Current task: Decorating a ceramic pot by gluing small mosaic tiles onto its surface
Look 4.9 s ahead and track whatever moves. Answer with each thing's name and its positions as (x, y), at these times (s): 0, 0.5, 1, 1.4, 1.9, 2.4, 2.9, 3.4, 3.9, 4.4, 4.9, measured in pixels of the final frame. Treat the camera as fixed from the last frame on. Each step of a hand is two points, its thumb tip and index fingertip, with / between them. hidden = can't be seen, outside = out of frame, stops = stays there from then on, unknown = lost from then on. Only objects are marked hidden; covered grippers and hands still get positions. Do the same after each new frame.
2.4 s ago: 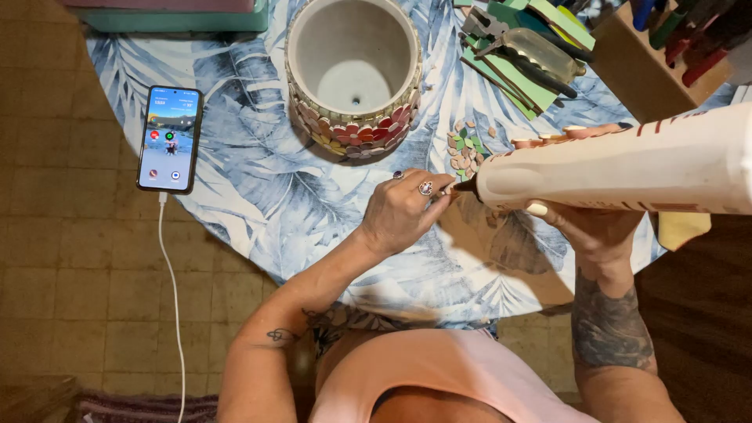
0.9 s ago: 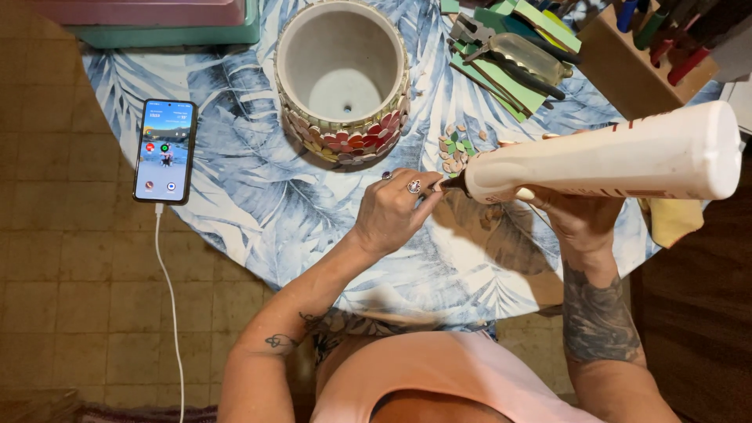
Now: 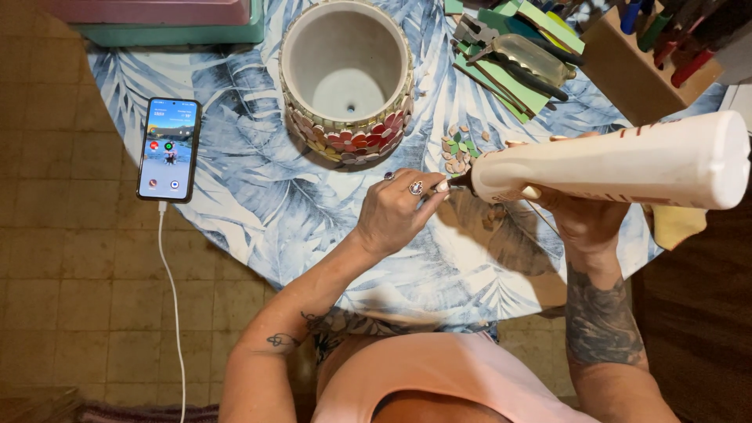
white glue bottle with brown nozzle: (605, 166) (616, 151) (607, 144) (596, 153) stops
small mosaic tile: (447, 184) (451, 188) (442, 198) (421, 196) (380, 170) (360, 165) (363, 163) stops
left hand: (443, 191)/(442, 180) (450, 194)/(446, 184) (437, 209)/(440, 195) (409, 188)/(425, 191) (368, 196)/(380, 190) (337, 189)/(331, 183) (350, 174)/(341, 183) (349, 172)/(340, 182) (350, 168)/(342, 180) (355, 166)/(344, 176) (356, 165)/(345, 177)
right hand: (547, 186)/(576, 141) (624, 147)/(614, 132) (587, 154)/(620, 152) (424, 194)/(429, 183) (386, 172)/(390, 167) (367, 164)/(369, 164) (377, 159)/(375, 161) (376, 158)/(372, 160) (377, 155)/(377, 159) (377, 154)/(383, 158) (374, 155)/(401, 146)

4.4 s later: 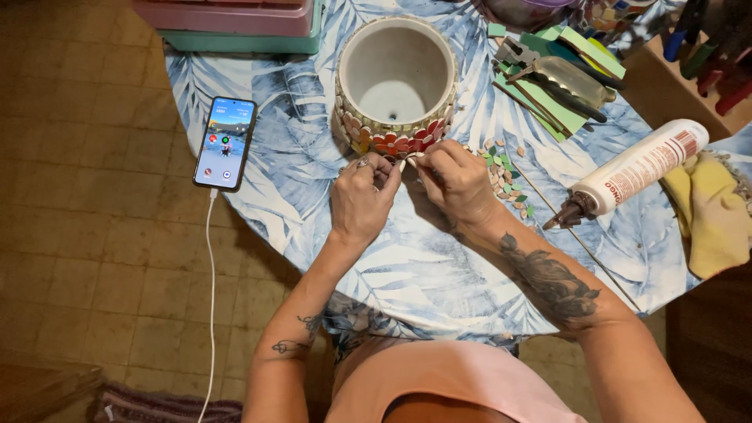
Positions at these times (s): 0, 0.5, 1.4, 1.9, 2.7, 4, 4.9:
left hand: (398, 168)/(388, 176) (399, 167)/(388, 177) (388, 168)/(388, 172) (421, 120)/(413, 105) (423, 120)/(404, 123) (415, 174)/(396, 104) (424, 154)/(385, 107)
right hand: (419, 159)/(425, 163) (416, 160)/(444, 152) (414, 158)/(448, 146) (413, 160)/(457, 143) (411, 160)/(465, 132) (424, 175)/(464, 96) (430, 152)/(452, 91)

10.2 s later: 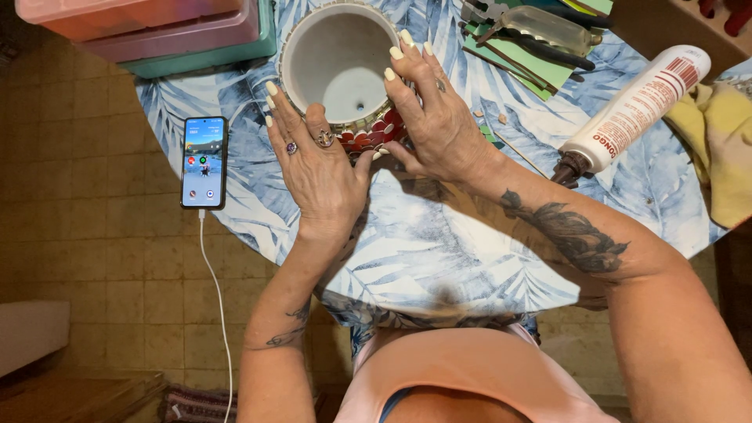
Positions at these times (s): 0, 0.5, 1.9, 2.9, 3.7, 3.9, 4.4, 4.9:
ceramic pot with flower mosaic: (344, 79) (344, 79) (344, 80) (346, 83) (345, 96) stops
long black remote control: hidden hidden hidden outside outside outside (154, 261) (183, 297)
left hand: (374, 152)/(316, 109) (374, 151)/(317, 108) (376, 151)/(320, 108) (226, 129)/(187, 109) (254, 172)/(251, 147) (199, 130)/(202, 96) (281, 249)/(240, 225) (310, 274)/(269, 255)
right hand: (376, 136)/(388, 78) (377, 137)/(387, 77) (377, 135)/(388, 76) (358, 135)/(390, 64) outside outside (288, 299)/(235, 204) (213, 285)/(188, 271)

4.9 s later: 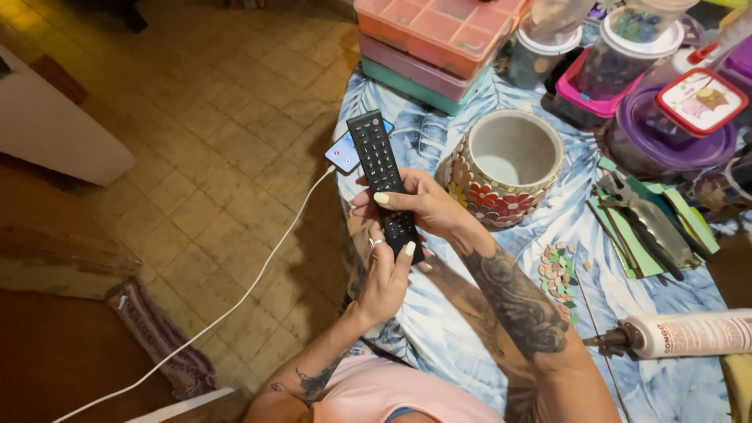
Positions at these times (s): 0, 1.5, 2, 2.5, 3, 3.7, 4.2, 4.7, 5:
long black remote control: (385, 188) (396, 193) (400, 194) (400, 197) (424, 187) hidden hidden hidden hidden
left hand: (416, 249)/(394, 219) (413, 248)/(390, 218) (418, 249)/(385, 212) (419, 250)/(390, 214) (431, 247)/(407, 211) unknown
right hand: (376, 201)/(360, 184) (372, 193)/(375, 190) (382, 194)/(377, 190) (382, 196)/(377, 191) (397, 195)/(398, 179) (499, 356)/(492, 324) (524, 358)/(516, 333) (548, 320)/(541, 302) (574, 306)/(573, 287)

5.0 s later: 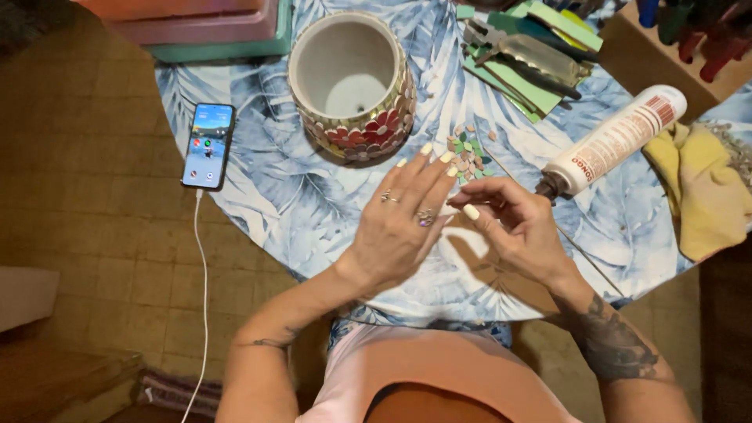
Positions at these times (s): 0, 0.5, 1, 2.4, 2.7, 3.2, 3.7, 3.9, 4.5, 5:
ceramic pot with flower mosaic: (351, 86) (351, 86) (351, 86) (338, 85) (336, 93) (350, 84) (347, 87) (347, 86) (345, 80) (346, 74)
left hand: (448, 209)/(450, 172) (424, 145)/(376, 78) (259, 245)/(231, 238) (255, 236)/(272, 211) (276, 211)/(291, 189) (372, 138)/(362, 106) (371, 141)/(351, 120) (369, 141)/(348, 125) (371, 157)/(354, 115) (368, 170)/(362, 149)
right hand: (471, 213)/(464, 191) (479, 218)/(468, 198) (416, 141)/(402, 93) (345, 135)/(372, 123) (411, 88)/(405, 50) (400, 117)/(408, 89) (390, 124)/(393, 113) (392, 125)/(394, 118) (386, 126)/(388, 109) (387, 117)/(384, 115)

